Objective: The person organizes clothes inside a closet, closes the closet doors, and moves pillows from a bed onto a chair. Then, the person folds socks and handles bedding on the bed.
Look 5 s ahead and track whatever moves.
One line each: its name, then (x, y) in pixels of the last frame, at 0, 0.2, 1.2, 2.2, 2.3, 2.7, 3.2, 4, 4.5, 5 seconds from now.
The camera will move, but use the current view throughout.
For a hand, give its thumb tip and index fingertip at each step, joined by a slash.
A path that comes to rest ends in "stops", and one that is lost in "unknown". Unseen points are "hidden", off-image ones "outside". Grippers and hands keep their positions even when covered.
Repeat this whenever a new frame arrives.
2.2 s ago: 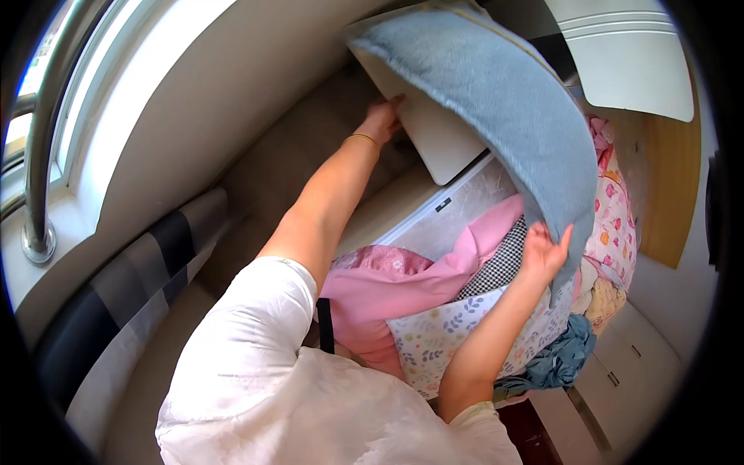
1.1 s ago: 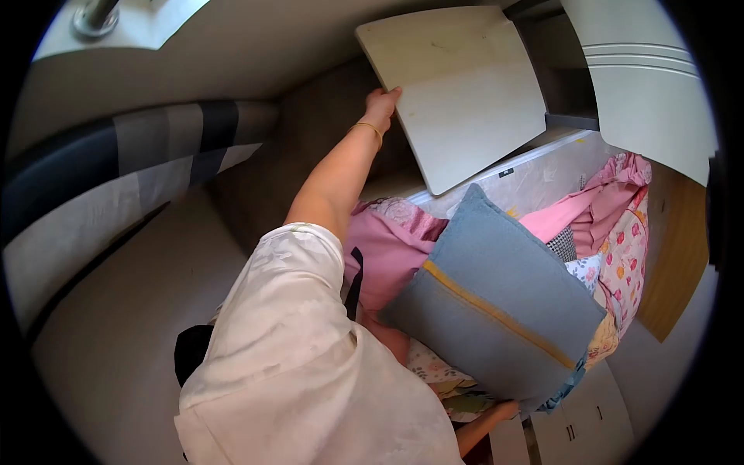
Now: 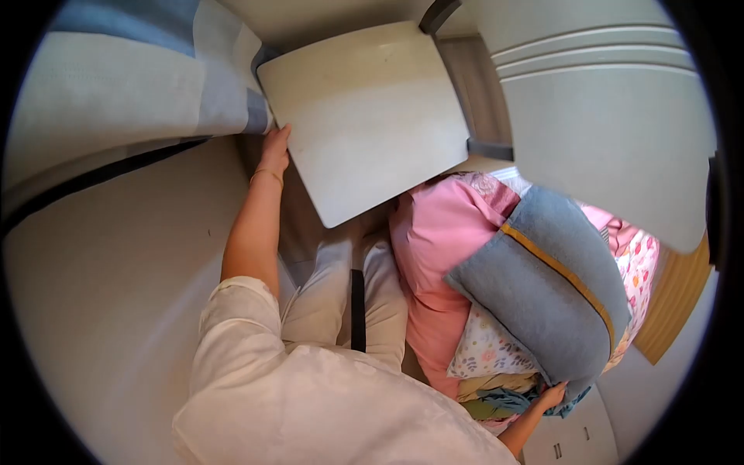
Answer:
blue-gray pillow with orange stripe: (552, 285) (556, 295) (565, 265) (561, 276) (559, 277) (561, 309) (430, 247) (162, 153) (189, 140) (228, 158)
white chair: (372, 116) (314, 142) (192, 328) (202, 276) (210, 287) (287, 128) (287, 128) (287, 128) (287, 128) (295, 41)
left hand: (288, 123)/(291, 122) (239, 164)/(242, 160) unknown
right hand: (569, 380)/(559, 381) (572, 376)/(559, 379) (565, 376)/(551, 378) (562, 386)/(547, 388) (565, 393)/(550, 396) outside/(562, 463) outside (99, 385)/(103, 405) (43, 282)/(46, 286) unknown

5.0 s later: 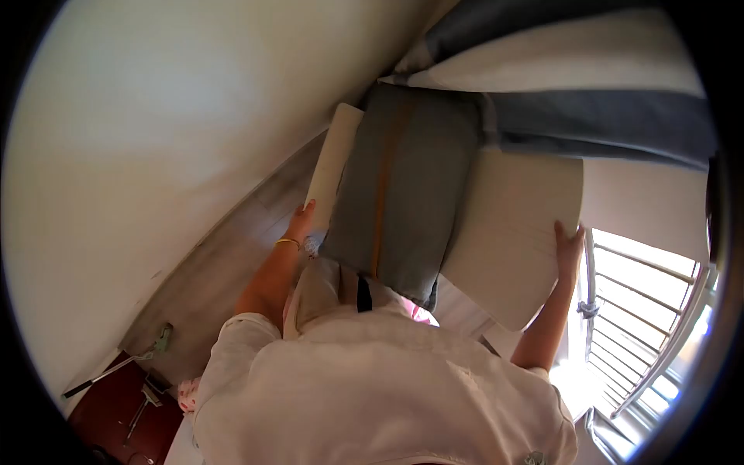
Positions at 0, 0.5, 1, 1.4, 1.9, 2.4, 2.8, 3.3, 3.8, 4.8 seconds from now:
blue-gray pillow with orange stripe: (401, 186) (391, 180) (368, 173) (390, 165) (406, 167) (399, 184) (476, 145) (475, 170) (402, 156) (402, 156)
white chair: (488, 227) (489, 228) (479, 171) (482, 156) (366, 221) stops
white floral pillow: (349, 407) (349, 407) (349, 407) (349, 407) (349, 407) (349, 407) (349, 407) (349, 407) (371, 404) (389, 444)
left hand: (317, 199)/(308, 204) (317, 173)/(313, 184) (303, 201)/(313, 209) (328, 195)/(323, 205) (336, 141)/(332, 151) (342, 159)/(344, 164) (414, 77)/(389, 48) (442, 148)/(455, 106) (343, 280)/(351, 250) (377, 331)/(365, 299)
right hand: (562, 219)/(580, 220) (551, 214)/(558, 220) (532, 132)/(546, 138) (540, 118)/(560, 109) (451, 213)/(473, 194) (409, 246)/(430, 240) (428, 225)/(450, 228) (327, 324)/(331, 324) (335, 400)/(328, 392) outside/(404, 462)

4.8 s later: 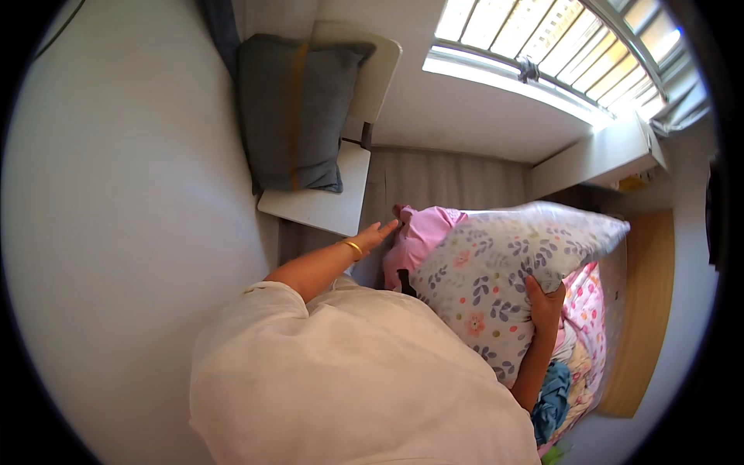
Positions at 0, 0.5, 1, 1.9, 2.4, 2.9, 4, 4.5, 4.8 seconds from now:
white floral pillow: (506, 273) (380, 158) (322, 186) (309, 226) (351, 246) (300, 206) (318, 161) stops
black-and-white checkered pillow: (531, 299) (531, 299) (531, 299) (531, 299) (531, 299) (531, 299) (530, 308) (496, 210) (277, 101)
left hand: (396, 221)/(378, 224) (309, 189)/(330, 184) (344, 249)/(343, 240) (347, 246)/(340, 237) (359, 242)/(358, 238) (334, 216)/(344, 218) (425, 297)/(406, 297) (412, 255)/(419, 249) (199, 156)/(187, 154)
right hand: (531, 279)/(537, 270) (500, 260)/(501, 231) (437, 169)/(420, 161) (382, 164)/(370, 166) (390, 186)/(392, 183) (349, 171)/(345, 148) (535, 333)/(538, 331) (552, 312)/(556, 284) (394, 164)/(387, 148)

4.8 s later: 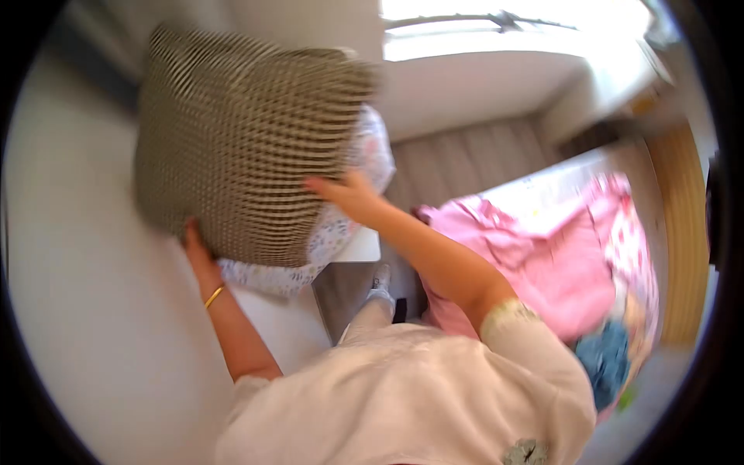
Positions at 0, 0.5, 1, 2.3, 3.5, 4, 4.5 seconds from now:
black-and-white checkered pillow: (244, 151) (251, 146) (254, 125) stops
green pillow: hidden (526, 433) (526, 433) (530, 437) outside (445, 431) (364, 441)
left hand: (188, 223)/(185, 222) (245, 182)/(212, 178) (420, 247)/(397, 219) (515, 434)/(518, 416) outside (438, 460)/(444, 448) (325, 458)/(324, 436)
right hand: (310, 189)/(308, 175) (345, 232)/(346, 225) (464, 379)/(463, 379) outside outside/(484, 463) (478, 415)/(455, 408) (436, 358)/(396, 338)

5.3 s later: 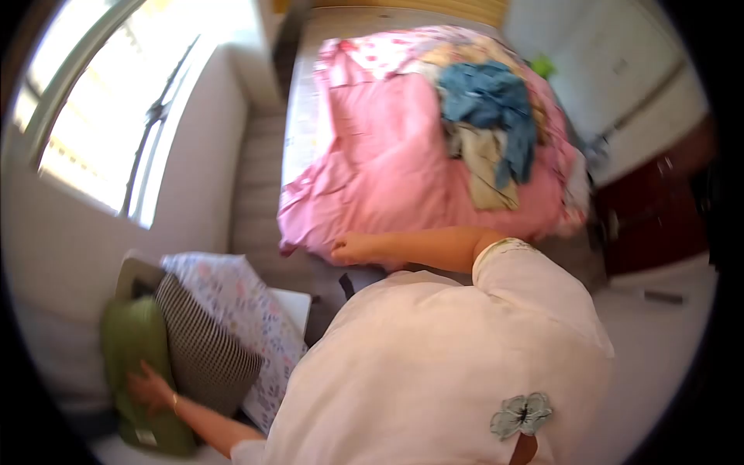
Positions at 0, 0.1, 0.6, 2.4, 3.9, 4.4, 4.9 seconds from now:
green pillow: (142, 370) (142, 362) (157, 367) stops
teal sheet: (488, 105) (488, 105) (488, 105) (495, 123) (601, 143) (544, 146) (544, 146)
beige quilted blanket: (486, 169) (486, 169) (486, 169) (486, 169) (483, 140) (503, 135) (485, 139)
gray socks: (448, 142) (448, 142) (448, 142) (448, 142) (448, 142) (448, 142) (442, 128)
left hand: (142, 365)/(126, 375) (143, 365)/(128, 376) (341, 278)/(314, 280) (530, 154)/(535, 149) (499, 161)/(498, 160) (538, 160)/(532, 163) (453, 137)/(437, 130)
right hand: (335, 261)/(335, 259) (369, 244)/(370, 245) (480, 274)/(477, 274) (586, 213)/(578, 223) (611, 122)/(615, 119) (542, 156)/(539, 147) (558, 193)/(556, 193)

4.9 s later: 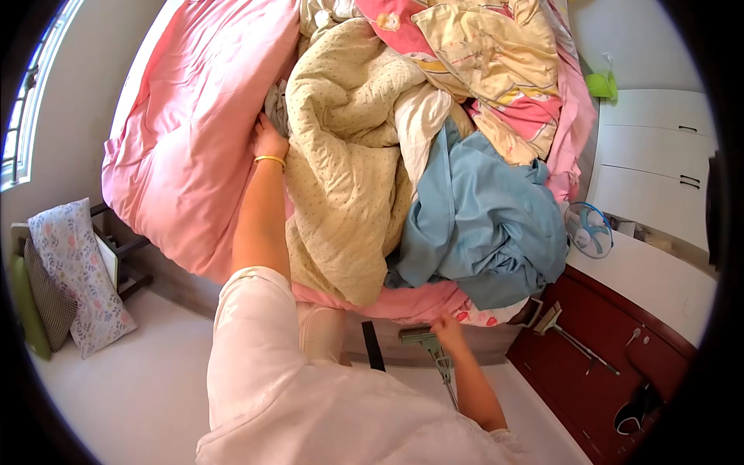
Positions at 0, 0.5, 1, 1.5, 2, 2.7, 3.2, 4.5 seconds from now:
gray socks: (276, 107) (280, 135) (348, 296) (416, 455) outside outside outside (520, 422)
cream-white sock: hidden hidden (368, 241) (470, 451) outside outside outside (490, 449)
left hand: (286, 132)/(260, 111) (297, 148)/(299, 146) (356, 309)/(372, 282) (421, 462)/(429, 448) outside outside outside (505, 428)/(512, 422)
right hand: (436, 322)/(435, 317) (413, 340)/(411, 334) (407, 351)/(405, 341) (467, 457)/(469, 445) outside outside outside (501, 450)/(507, 441)

